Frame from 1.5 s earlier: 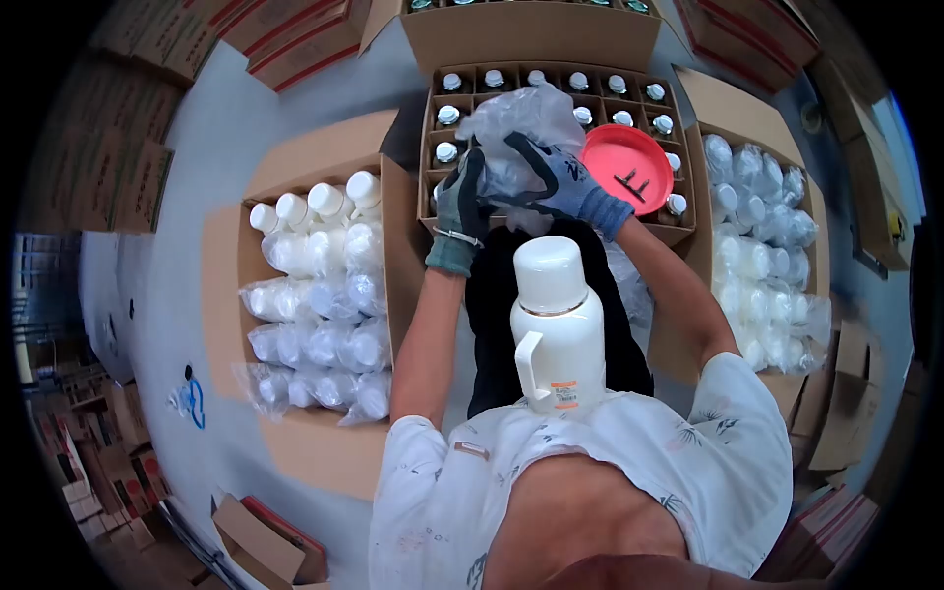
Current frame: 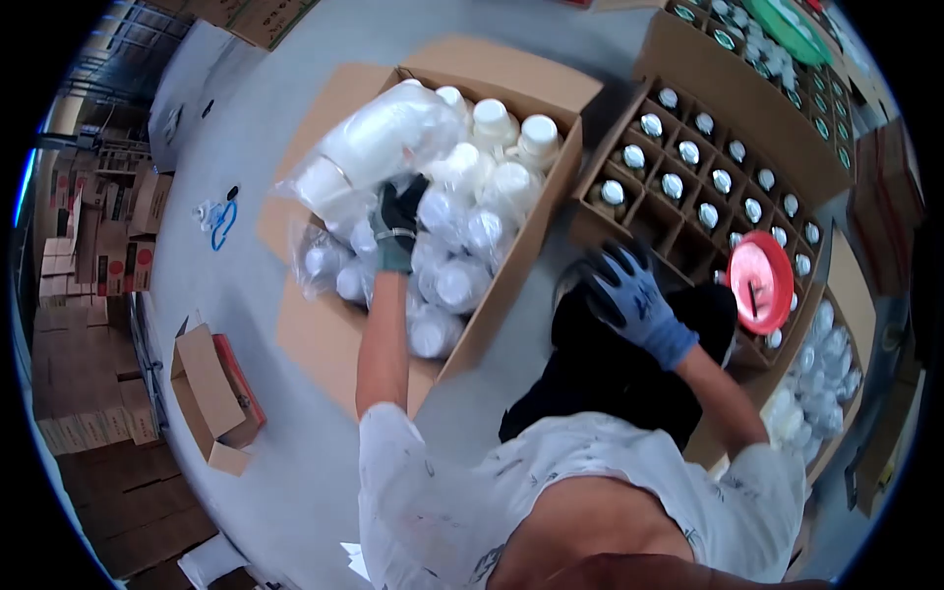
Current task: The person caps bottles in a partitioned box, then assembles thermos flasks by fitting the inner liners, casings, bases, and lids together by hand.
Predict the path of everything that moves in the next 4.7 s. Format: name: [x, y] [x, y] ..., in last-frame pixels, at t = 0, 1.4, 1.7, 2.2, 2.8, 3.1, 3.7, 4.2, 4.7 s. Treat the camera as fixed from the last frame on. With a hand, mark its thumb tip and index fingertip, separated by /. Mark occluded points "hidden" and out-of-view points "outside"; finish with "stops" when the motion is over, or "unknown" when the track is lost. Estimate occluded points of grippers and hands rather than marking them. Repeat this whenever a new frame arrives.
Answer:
white thermos flask with handle: [376, 147] [510, 183] stops
clear plastic bag: [369, 152] [508, 188] stops
white thermos casing with handle: [534, 150] [538, 113] [668, 348] [666, 421] [684, 355] [652, 392] [662, 414] [650, 383] [630, 372]
white cup lid: [540, 133] [529, 74] [723, 241] [776, 292] [775, 266] stops
round white thermos base: hidden hidden hidden hidden [741, 324] [689, 352] [704, 382] [692, 345] [693, 343]
left hand: [388, 187]/[408, 178] [514, 122]/[507, 101] [629, 232]/[642, 194] [694, 333]/[707, 319] [627, 370]/[630, 347] [676, 332]/[686, 312] [692, 426]/[706, 402] [616, 316]/[641, 323] [621, 309]/[641, 303]
right hand: [593, 301]/[586, 269] [620, 281]/[622, 243] [739, 344]/[795, 213] [774, 302]/[796, 298] [756, 410]/[774, 374] [707, 390]/[716, 372] [727, 360]/[714, 334] [743, 379]/[743, 361] [740, 367]/[749, 334]

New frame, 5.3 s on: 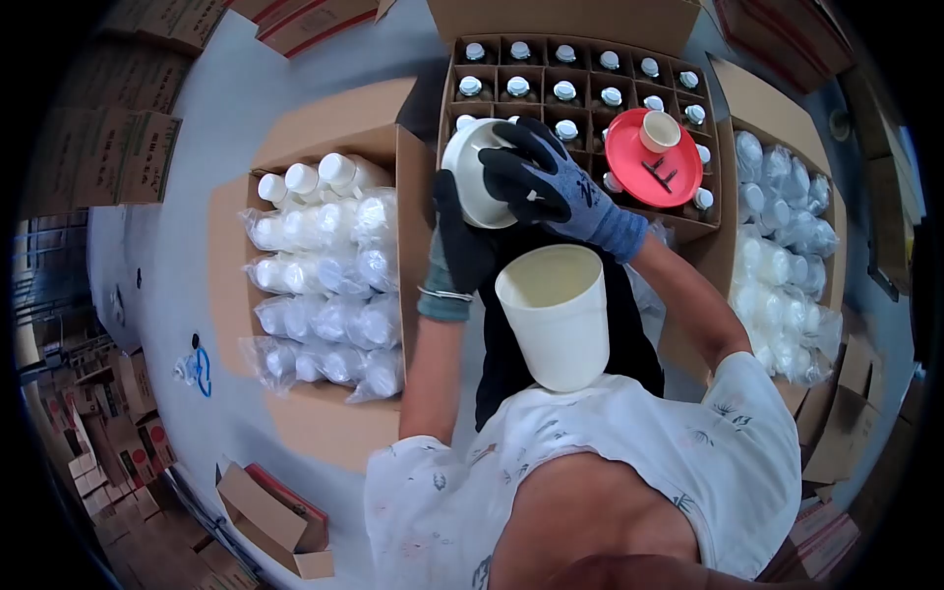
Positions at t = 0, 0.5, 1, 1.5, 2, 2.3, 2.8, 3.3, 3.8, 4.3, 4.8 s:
white thermos casing with handle: [558, 324] [558, 324] [558, 324] [558, 324] [558, 324] [558, 324] [547, 322] [484, 326] [488, 294] [506, 260] [553, 332]
round white thermos base: [484, 173] [455, 150] [487, 139] [545, 172] [524, 126] stops
silver glass liner with white stopper: [463, 172] [463, 172] [463, 172] [463, 172] [454, 168] [446, 165] [497, 256] [533, 323] [537, 244] [614, 317] [554, 297]
left hand: [440, 177]/[493, 157] [446, 166]/[452, 146] [462, 125]/[483, 118] [464, 174]/[485, 158] [439, 217]/[436, 203] [409, 165]/[443, 153] [488, 267]/[469, 214] [481, 344]/[470, 312] [500, 335]/[490, 308] [481, 243]/[481, 205] [570, 252]/[561, 231]
right hand: [515, 204]/[499, 145] [486, 177]/[471, 122] [499, 157]/[479, 129] [537, 130]/[527, 145] [457, 181]/[439, 168] [456, 171]/[435, 145] [628, 300]/[632, 254] [573, 392]/[562, 313] [563, 330]/[575, 239] [608, 345]/[625, 275] [533, 137]/[508, 117]

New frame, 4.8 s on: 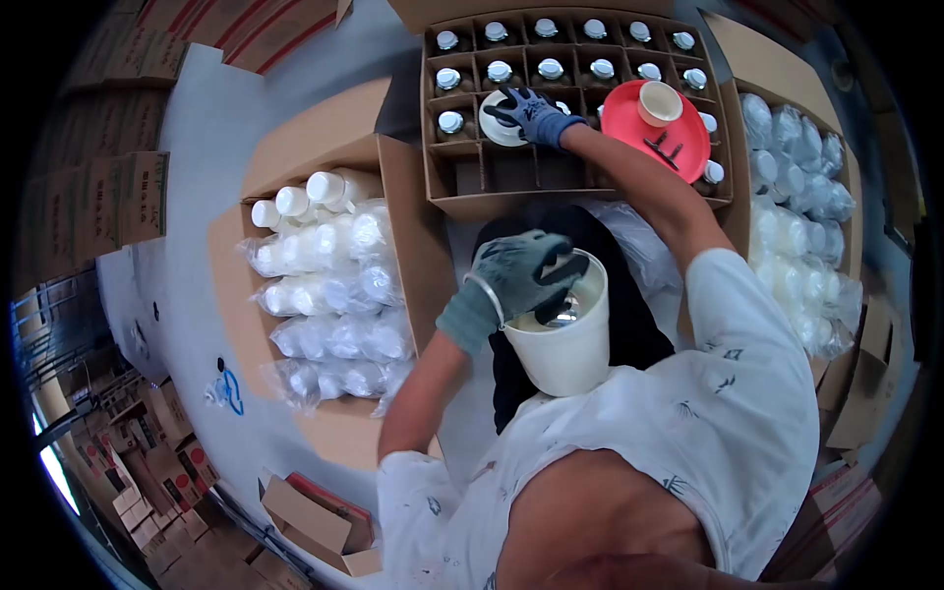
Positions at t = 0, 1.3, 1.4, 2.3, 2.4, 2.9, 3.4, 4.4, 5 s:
white thermos casing with handle: [563, 336] [582, 354] [579, 355] [622, 361] [613, 379] [649, 312] [616, 293] [496, 312] [552, 306]
round white thermos base: [506, 118] [575, 283] [573, 285] [675, 333] [659, 357] [701, 292] [664, 269] [525, 269] [597, 260]
small black pronged tool: [662, 152] [662, 152] [662, 152] [662, 152] [662, 152] [662, 152] [662, 152] [569, 306] [622, 229]
left hand: [568, 277]/[558, 250] [575, 349]/[593, 306] [574, 342]/[592, 302] [583, 335]/[592, 330] [582, 346]/[592, 331] [600, 342]/[615, 317] [566, 312]/[582, 289] [466, 272]/[485, 269] [473, 332]/[480, 306]
right hand: [521, 130]/[490, 112] [589, 259]/[566, 238] [584, 277]/[561, 254] [677, 335]/[674, 307] [670, 363]/[664, 327] [702, 317]/[701, 268] [655, 266]/[659, 219] [607, 301]/[569, 302] [606, 252]/[593, 248]

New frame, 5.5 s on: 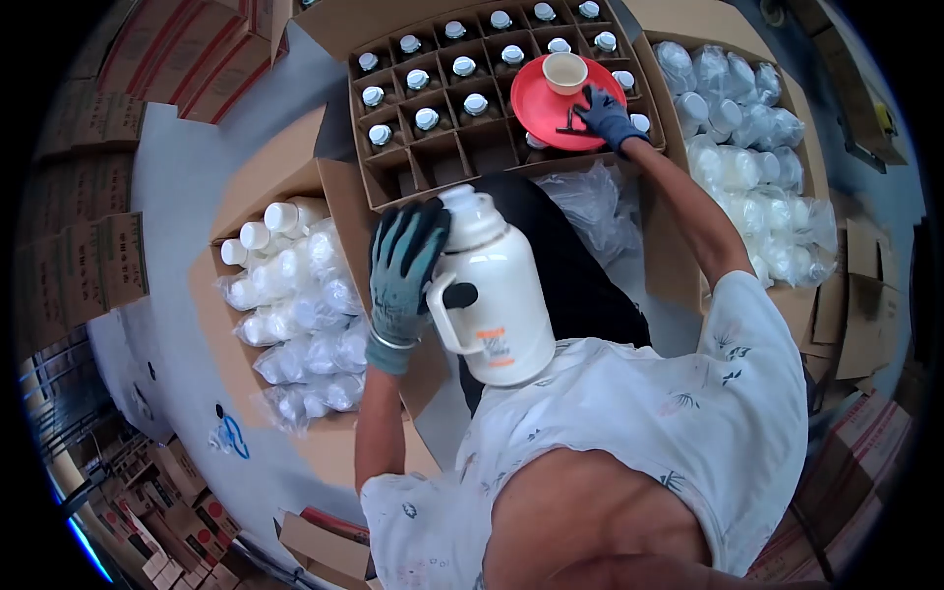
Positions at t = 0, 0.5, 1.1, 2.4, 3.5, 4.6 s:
white thermos casing with handle: [494, 299] [506, 315] [531, 343] [505, 335] stops
white cup lid: [565, 74] [508, 127] [504, 299] [440, 283] stops
silver glass liner with white stopper: [460, 199] [479, 222] hidden hidden hidden hidden
clear plastic bag: hidden hidden hidden [518, 170] [472, 137] [524, 283]
left hand: [467, 276]/[441, 219] [432, 317]/[439, 286] [487, 334]/[470, 298] [382, 185]/[379, 167] [419, 167]/[411, 159] [486, 407]/[487, 385]
right hand: [570, 107]/[581, 88] [538, 149]/[512, 120] [472, 278]/[438, 246] [518, 133]/[514, 125] [515, 136]/[506, 113] [603, 373]/[604, 359]

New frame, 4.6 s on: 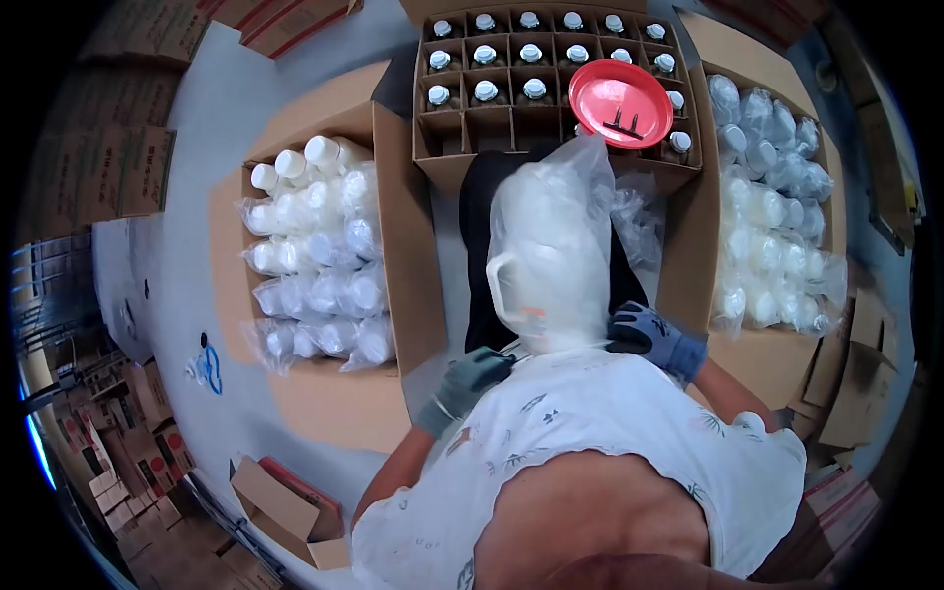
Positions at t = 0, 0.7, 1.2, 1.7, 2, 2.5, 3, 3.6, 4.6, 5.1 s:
white thermos casing with handle: [549, 273] [393, 246] [349, 143] stops
white cup lid: [540, 199] [352, 272] [334, 139] [349, 134] stops
clear plastic bag: [553, 243] [397, 255] [344, 145] [349, 134] stops
white thermos casing with handle: [339, 156] [339, 156] [339, 156] [333, 163] [341, 166] [295, 153] [540, 187] [545, 241] [529, 224] [530, 237]
white cup lid: [322, 150] [322, 150] [318, 150] [314, 150] [323, 154] [239, 151] [538, 271] [556, 306] [539, 296] hidden
round white thermos base: hidden hidden hidden hidden hidden hidden [518, 115] [528, 170] [524, 163] [509, 171]
left hand: [487, 363]/[494, 339] [394, 299]/[408, 283] [372, 155]/[368, 157] [335, 163]/[332, 163] [350, 158]/[350, 162] [279, 160]/[270, 165] [462, 213]/[459, 191] [468, 176]/[469, 150] [422, 182]/[446, 164] [390, 191]/[414, 169]
right hand: [612, 349]/[615, 337] [475, 233]/[464, 216] [434, 183]/[422, 165] [431, 178]/[414, 166] [431, 179]/[414, 167] [440, 182]/[424, 165] [550, 127]/[545, 111] [578, 176]/[565, 166] [583, 174]/[563, 145] [581, 154]/[567, 135]

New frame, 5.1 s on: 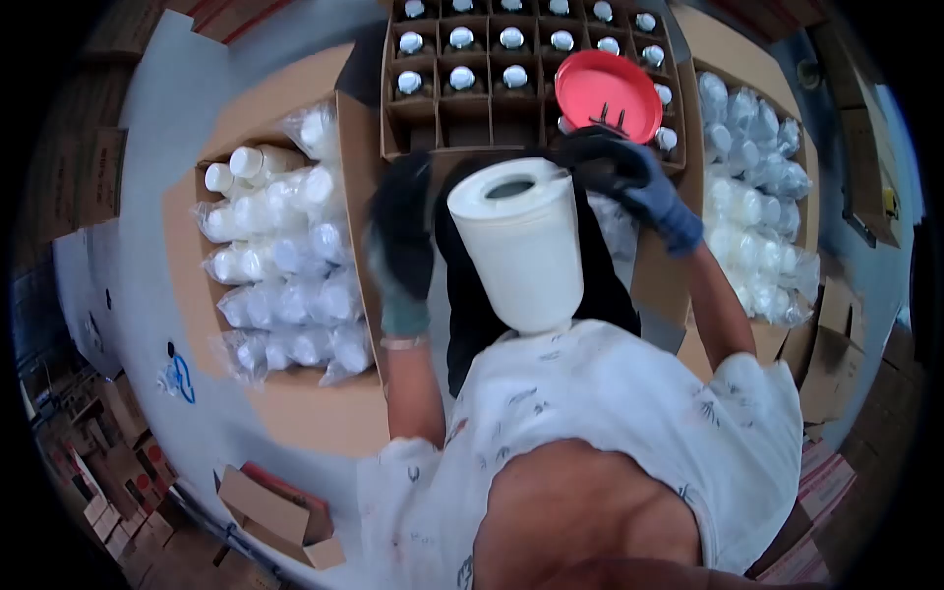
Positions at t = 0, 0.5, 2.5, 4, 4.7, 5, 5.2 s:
white thermos casing with handle: [524, 254] [521, 255] [521, 255] [445, 271] [427, 278] [428, 259] [429, 251]
white cup lid: [558, 332] [558, 332] [558, 332] [558, 332] [558, 332] [533, 301] [565, 302]
round white thermos base: [509, 190] [491, 128] stops
silver glass liner with white stopper: [515, 77] [515, 77] [503, 53] [497, 233] [480, 266] [496, 245] [502, 238]
left hand: [377, 220]/[404, 193] [388, 232]/[395, 189] [465, 62]/[472, 52] [442, 285]/[429, 254] unknown
right hand: [593, 179]/[578, 155] [591, 150]/[579, 131] [524, 50]/[525, 15] [526, 322]/[509, 219] [489, 320]/[498, 223] [537, 326]/[536, 276] [563, 326]/[557, 265]

